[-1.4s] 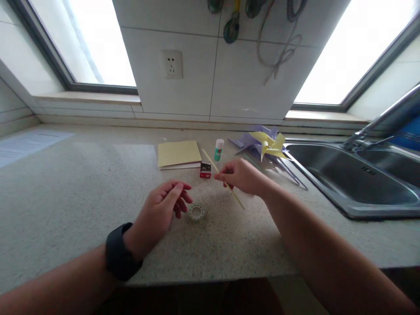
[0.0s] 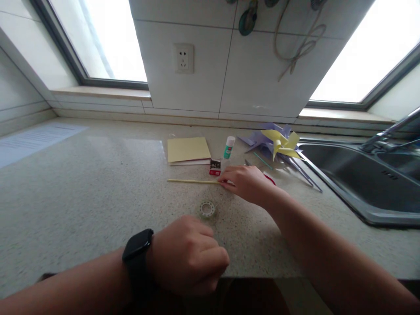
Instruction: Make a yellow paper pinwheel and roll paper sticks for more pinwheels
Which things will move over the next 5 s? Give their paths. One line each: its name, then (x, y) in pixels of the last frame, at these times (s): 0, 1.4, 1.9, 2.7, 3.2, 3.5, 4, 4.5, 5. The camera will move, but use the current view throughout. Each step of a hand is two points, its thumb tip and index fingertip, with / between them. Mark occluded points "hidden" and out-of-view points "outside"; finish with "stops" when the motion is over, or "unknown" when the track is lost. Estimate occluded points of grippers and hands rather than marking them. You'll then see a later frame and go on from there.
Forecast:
small red pin box: (215, 168) (227, 158) (231, 157) (221, 157) stops
clear tape roll: (207, 209) (207, 209) (207, 209) (207, 209) (224, 186) (232, 167) (231, 167) hidden hidden
left hand: (215, 266)/(213, 277) (217, 264)/(213, 271) (217, 262)/(213, 269) (219, 264)/(214, 270) (218, 264)/(213, 270) (217, 263)/(213, 269) (217, 264)/(214, 269) (218, 264)/(214, 267) (222, 268)/(212, 264)
right hand: (222, 182)/(219, 183) (237, 159)/(234, 156) (238, 157)/(241, 145) (224, 173)/(221, 168) (216, 195)/(215, 182) (227, 169)/(230, 161) (224, 169)/(234, 166) (209, 165)/(208, 159) (180, 163)/(182, 152)

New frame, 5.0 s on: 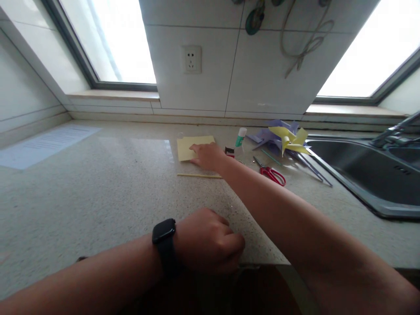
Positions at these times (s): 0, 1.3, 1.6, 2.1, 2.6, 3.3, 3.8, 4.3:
yellow square paper sheet: (196, 148) (226, 172) (224, 185) (224, 188) (223, 190) (223, 195) (224, 197) (225, 198)
left hand: (238, 255)/(228, 252) (197, 165)/(229, 179) (198, 166)/(220, 167) (221, 186)/(225, 176) (222, 182)/(225, 175) (231, 201)/(230, 185) (231, 204)/(232, 189) (232, 207)/(234, 191)
right hand: (191, 161)/(192, 150) (255, 174)/(246, 169) (258, 200)/(245, 196) (252, 183)/(248, 185) (230, 170)/(228, 173) (227, 178)/(226, 176) (229, 179)/(227, 181) (229, 181)/(231, 184)

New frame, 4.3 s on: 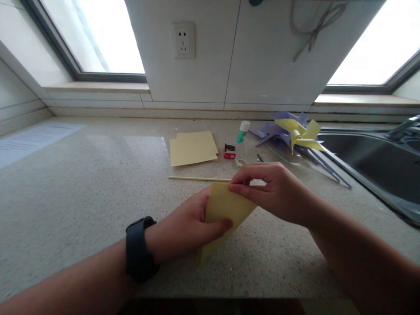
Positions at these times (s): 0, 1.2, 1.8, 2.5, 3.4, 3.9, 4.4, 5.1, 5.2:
yellow square paper sheet: (226, 210) (226, 210) (226, 211) (227, 211) (227, 212) (227, 212) (228, 220) stops
left hand: (235, 223)/(237, 201) (234, 226)/(239, 199) (236, 226)/(239, 197) (236, 227)/(237, 201) (236, 225)/(238, 203) (236, 225)/(236, 203) (230, 200)/(238, 203) stops

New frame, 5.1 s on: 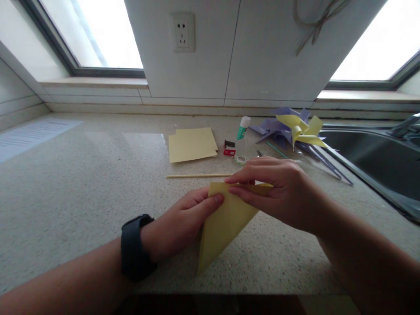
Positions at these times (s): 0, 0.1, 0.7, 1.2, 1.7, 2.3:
left hand: (229, 195)/(240, 201) (228, 194)/(240, 201) (225, 193)/(239, 204) (226, 194)/(232, 196) (227, 193)/(229, 200) (227, 194)/(230, 196)
right hand: (233, 188)/(226, 184) (233, 188)/(227, 185) (233, 190)/(228, 186) (237, 188)/(230, 184) (239, 186)/(237, 189) (238, 187)/(239, 192)

